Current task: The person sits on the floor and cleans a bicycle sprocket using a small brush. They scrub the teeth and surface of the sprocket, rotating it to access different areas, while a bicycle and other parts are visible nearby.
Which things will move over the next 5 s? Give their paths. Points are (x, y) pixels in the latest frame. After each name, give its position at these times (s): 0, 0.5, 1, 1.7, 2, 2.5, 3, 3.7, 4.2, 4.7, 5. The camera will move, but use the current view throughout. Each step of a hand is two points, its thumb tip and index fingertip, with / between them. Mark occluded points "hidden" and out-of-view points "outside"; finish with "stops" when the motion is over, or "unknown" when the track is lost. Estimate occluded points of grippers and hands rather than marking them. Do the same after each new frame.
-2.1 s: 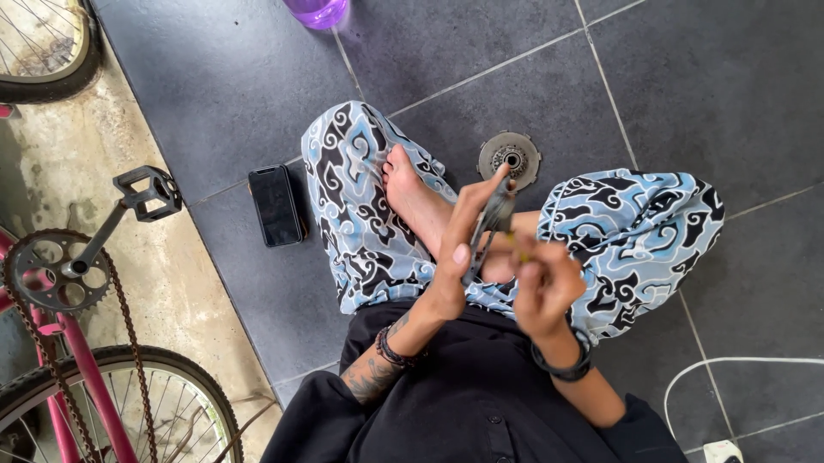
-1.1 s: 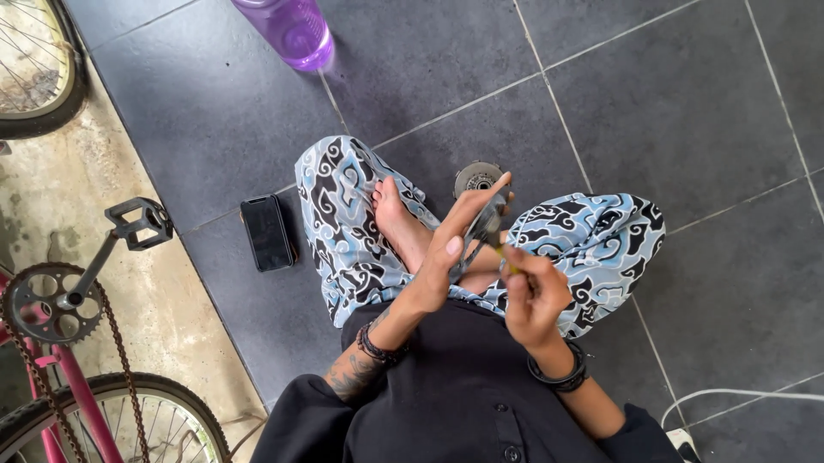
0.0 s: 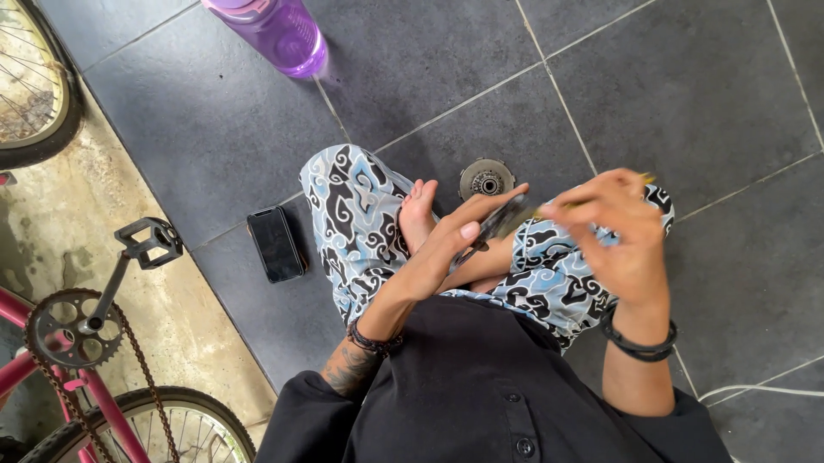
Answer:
dark metal sprocket ring: (491, 230) (490, 225) (493, 228) (492, 229) (491, 230) (493, 232) (546, 254) (509, 247) (511, 239) (440, 206) (459, 200)
small yellow-handled brush: (583, 199) (559, 214) (564, 213) (565, 214) (569, 213) (568, 217) (651, 240) (642, 254) (592, 222) (510, 244) (502, 246)
left hand: (478, 225)/(525, 188) (481, 219)/(521, 184) (478, 224)/(525, 191) (480, 229)/(523, 201) (481, 229)/(527, 199) (482, 232)/(533, 198) (533, 256)/(580, 219) (499, 222)/(547, 203) (464, 244)/(513, 181) (390, 212)/(435, 164) (428, 172)/(464, 145)
right hand: (553, 211)/(543, 219) (536, 220)/(517, 235) (535, 223)/(523, 233) (543, 223)/(533, 231) (546, 221)/(536, 228) (540, 225)/(531, 232) (611, 248)/(600, 251) (619, 261)/(602, 263) (581, 227)/(570, 228) (517, 242)/(509, 253) (498, 245)/(495, 260)

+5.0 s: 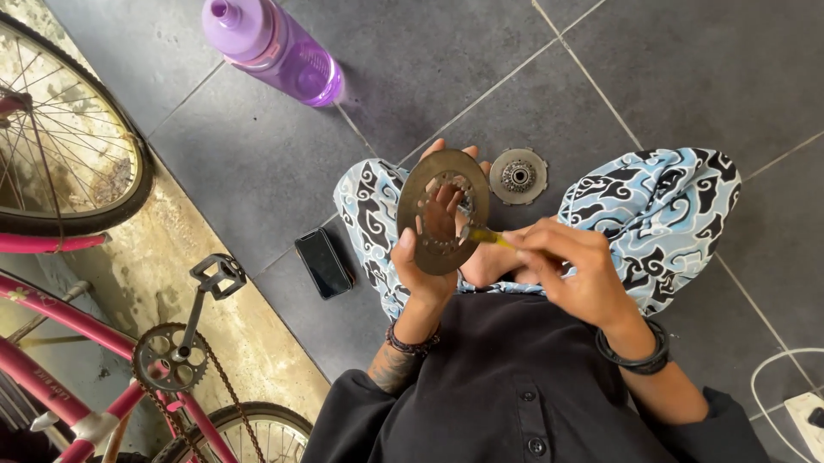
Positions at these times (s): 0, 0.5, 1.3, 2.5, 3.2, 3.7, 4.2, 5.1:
dark metal sprocket ring: (443, 211) (440, 211) (452, 227) (482, 225) (457, 208) (454, 217) (430, 236) (498, 272)
small yellow-handled brush: (518, 243) (493, 271) (473, 282) (507, 263) (498, 269) (519, 242) (488, 260) (543, 275)
left hand: (410, 190)/(437, 158) (393, 240)/(436, 154) (412, 208)/(427, 163) (430, 206)/(498, 164) (413, 191)/(466, 145) (395, 228)/(465, 155) (385, 258)/(429, 172) (483, 317)/(458, 210)
right hand: (513, 243)/(513, 257) (496, 268)/(502, 285) (465, 276)/(464, 284) (498, 259)/(496, 259) (493, 267)/(485, 268) (498, 252)/(499, 255) (452, 278)/(463, 280) (541, 278)/(550, 281)

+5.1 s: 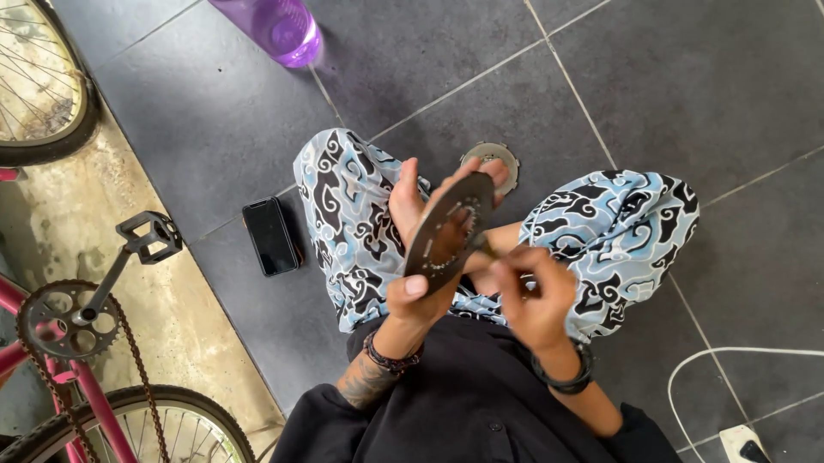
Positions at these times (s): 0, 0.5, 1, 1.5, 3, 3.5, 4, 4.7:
dark metal sprocket ring: (449, 233) (438, 235) (461, 255) (410, 252) (433, 251) (449, 247) stops
small yellow-handled brush: (502, 262) (495, 268) (525, 238) (470, 249) (486, 256) (476, 276) (483, 265) (480, 263)
left hand: (426, 280)/(415, 162) (420, 283)/(405, 161) (449, 324)/(489, 191) (399, 310)/(425, 181) (415, 333)/(453, 189) (417, 313)/(473, 177) (420, 301)/(482, 178) (408, 290)/(478, 181)
right hand: (499, 264)/(508, 271) (489, 267)/(494, 277) (524, 241)/(527, 244) (474, 257)/(477, 248) (486, 255)/(487, 256) (474, 272)/(478, 274) (483, 264)/(490, 266) (480, 255)/(489, 267)

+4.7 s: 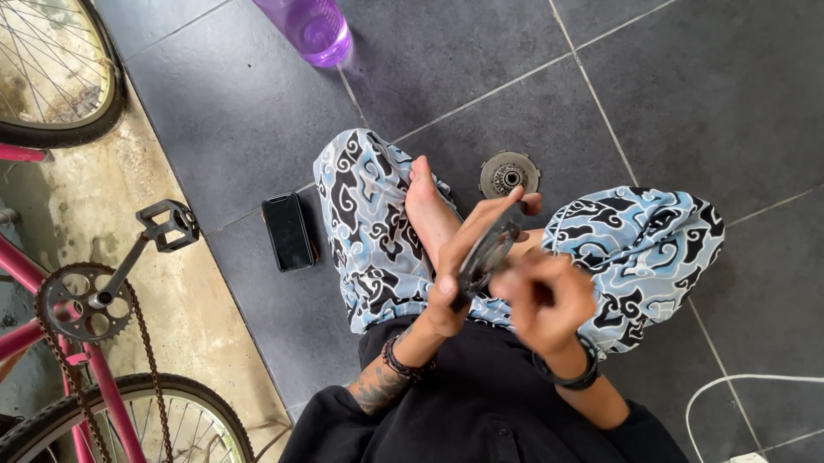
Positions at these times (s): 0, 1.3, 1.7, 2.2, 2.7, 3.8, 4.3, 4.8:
dark metal sprocket ring: (487, 256) (485, 256) (489, 256) (469, 237) (485, 249) (497, 242) (489, 244) (484, 240)
small yellow-handled brush: (511, 271) (528, 258) (537, 257) (507, 279) (530, 256) (506, 283) (503, 286) (497, 293)
left hand: (448, 292)/(519, 189) (445, 294)/(517, 192) (454, 287)/(521, 196) (427, 262)/(492, 172) (452, 274)/(513, 185) (466, 247)/(526, 180) (461, 251)/(516, 180) (455, 247)/(510, 177)
right hand: (512, 263)/(519, 275) (527, 254)/(528, 257) (535, 256)/(535, 262) (502, 275)/(504, 277) (529, 254)/(532, 256) (505, 280)/(507, 275) (500, 282)/(505, 284) (493, 290)/(498, 291)

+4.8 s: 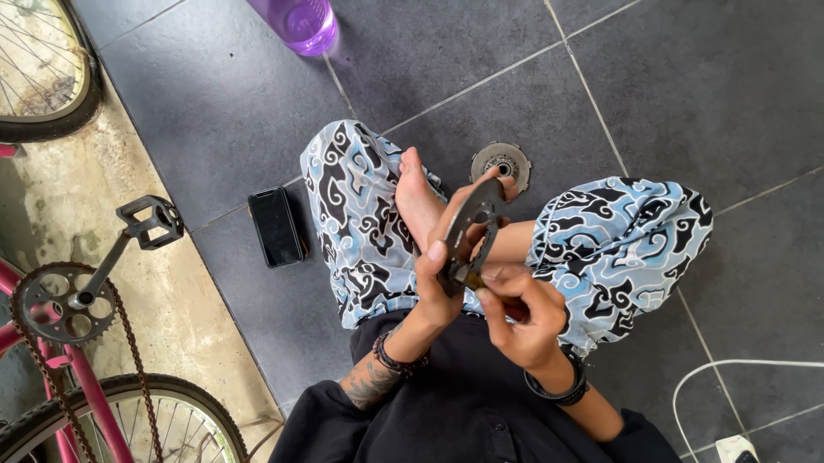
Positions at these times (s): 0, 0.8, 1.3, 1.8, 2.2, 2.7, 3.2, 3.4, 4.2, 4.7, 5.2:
dark metal sprocket ring: (471, 235) (478, 246) (476, 247) (467, 244) (464, 252) (461, 242) (451, 251) (434, 247) (431, 235) (458, 238) (450, 232)
small yellow-handled brush: (487, 288) (506, 269) (512, 249) (501, 266) (501, 255) (481, 284) (505, 244) (500, 243) (496, 242) (520, 227) (504, 244)
left hand: (442, 244)/(497, 170) (451, 262)/(506, 178) (449, 262)/(503, 181) (442, 261)/(496, 179) (440, 259)/(498, 182) (429, 256)/(492, 182) (415, 279)/(484, 184) (391, 280)/(461, 175) (387, 260)/(449, 164) (420, 257)/(484, 169) (406, 253)/(469, 160)
right hand: (482, 285)/(488, 285) (501, 264)/(506, 269) (511, 248)/(514, 253) (494, 261)/(498, 267) (497, 254)/(501, 261) (473, 279)/(480, 282) (505, 241)/(505, 245) (496, 241)/(500, 248) (490, 239)/(494, 242) (515, 225)/(517, 228) (501, 243)/(505, 247)

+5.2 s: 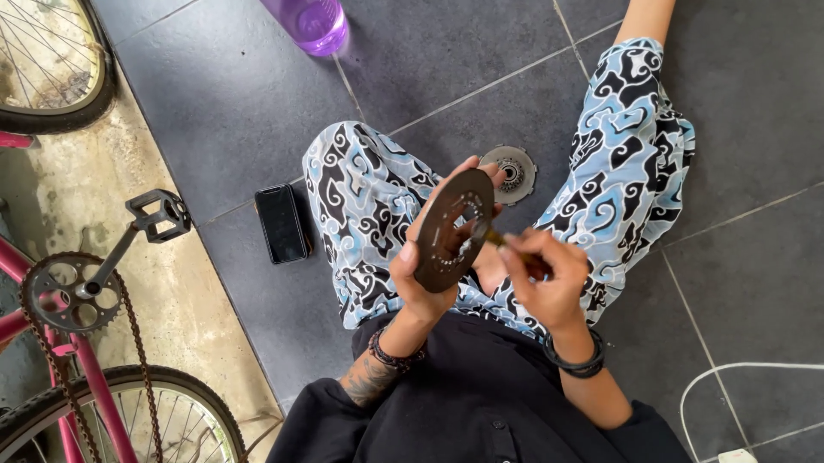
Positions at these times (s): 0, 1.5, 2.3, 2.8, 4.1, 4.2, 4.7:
small yellow-handled brush: (507, 246) (499, 259) (487, 270) (479, 284) (492, 262) (504, 247) (488, 266)
left hand: (409, 250)/(474, 160) (409, 250)/(463, 157) (420, 235)/(483, 161) (422, 243)/(481, 160) (430, 252)/(488, 170) stops
right hand: (504, 245)/(508, 249) (496, 260)/(499, 262) (481, 266)/(486, 264) (471, 282)/(478, 286) (485, 261)/(491, 265) (497, 247)/(501, 250) (482, 259)/(489, 264)

